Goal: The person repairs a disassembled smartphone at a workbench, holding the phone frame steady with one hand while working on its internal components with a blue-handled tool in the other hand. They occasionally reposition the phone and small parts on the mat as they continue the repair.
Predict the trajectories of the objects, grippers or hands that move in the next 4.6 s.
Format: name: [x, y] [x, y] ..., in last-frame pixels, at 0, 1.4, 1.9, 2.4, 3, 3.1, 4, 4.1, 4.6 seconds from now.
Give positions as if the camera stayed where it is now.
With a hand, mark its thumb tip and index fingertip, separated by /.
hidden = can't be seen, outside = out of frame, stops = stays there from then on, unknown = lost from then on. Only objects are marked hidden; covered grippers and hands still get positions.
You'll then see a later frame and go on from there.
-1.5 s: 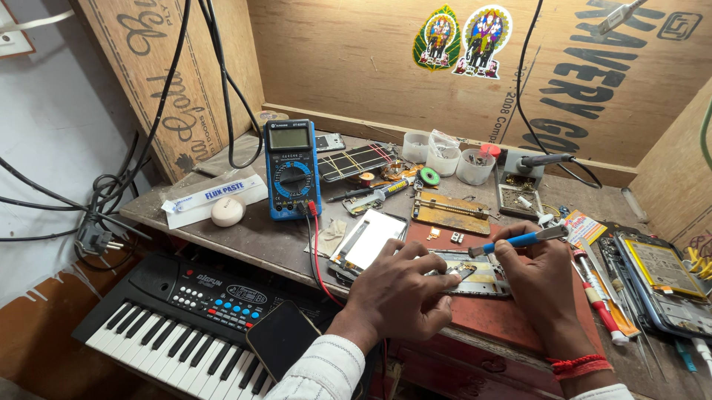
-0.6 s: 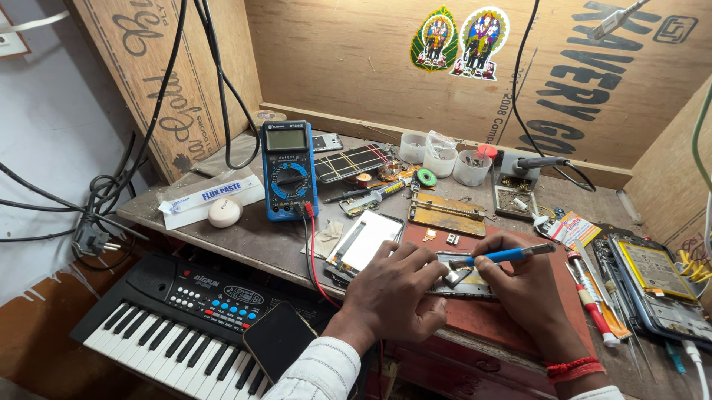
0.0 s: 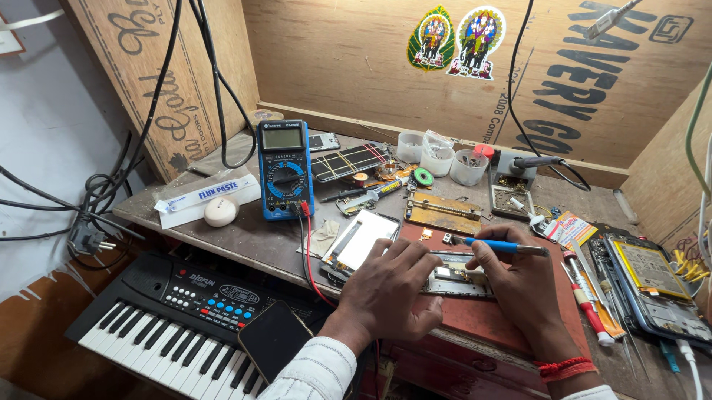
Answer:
blue-handled craft knife: [501, 246] [501, 243] [476, 261] [486, 258] [490, 234] [489, 235] [490, 242] [499, 239] [497, 241]
left hand: [435, 303]/[433, 267] [440, 315]/[443, 281] [437, 313]/[434, 276] [438, 311]/[445, 259] [439, 310]/[443, 270] stops
right hand: [476, 245]/[476, 239] [477, 242]/[475, 230] [460, 269]/[449, 242] [471, 268]/[457, 241] [474, 243]/[470, 243] [470, 248]/[465, 247] stops

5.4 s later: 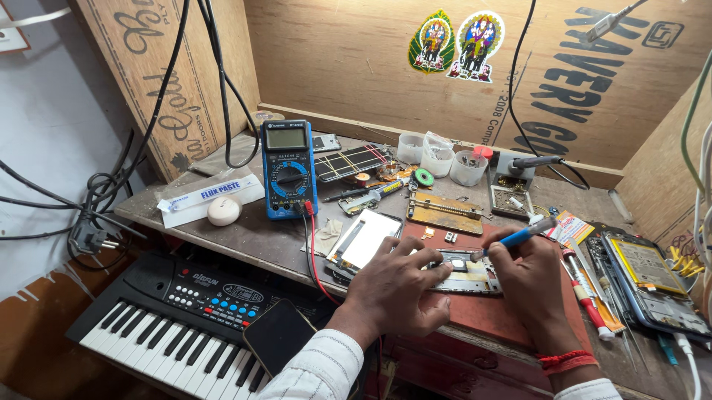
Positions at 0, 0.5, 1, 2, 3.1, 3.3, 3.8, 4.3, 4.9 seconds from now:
blue-handled craft knife: [515, 238] [518, 237] [520, 235] [498, 242] [481, 250] [499, 240] stops
left hand: [443, 304]/[445, 270] [443, 304]/[446, 269] [442, 303]/[441, 249] [442, 305]/[440, 275] [443, 305]/[442, 276] [442, 305]/[444, 270] [440, 303]/[454, 234] [437, 301]/[452, 233] [439, 304]/[444, 263]
right hand: [488, 246]/[482, 250] [492, 246]/[485, 249] [498, 239]/[493, 240] [475, 251]/[470, 248] [466, 255]/[460, 248] [476, 245]/[472, 240] [484, 239]/[480, 231] [484, 237]/[482, 228] [477, 242]/[472, 235]

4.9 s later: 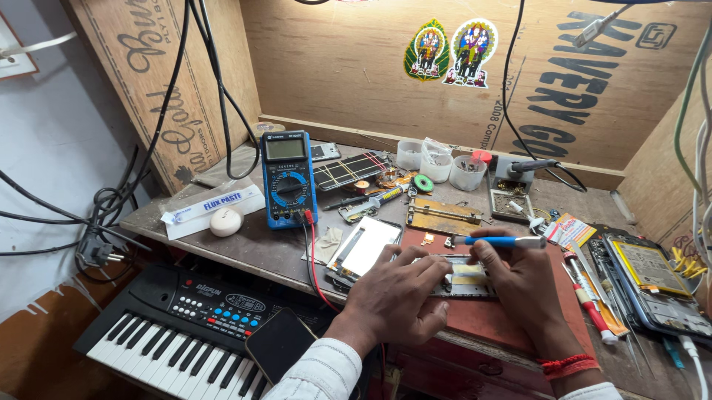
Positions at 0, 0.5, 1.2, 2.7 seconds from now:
left hand: [440, 310]/[444, 269] [441, 312]/[446, 274] [440, 314]/[441, 284] [444, 312]/[448, 280]
right hand: [478, 247]/[473, 240] [482, 250]/[479, 248] [481, 249]/[480, 246] [477, 256]/[476, 256]

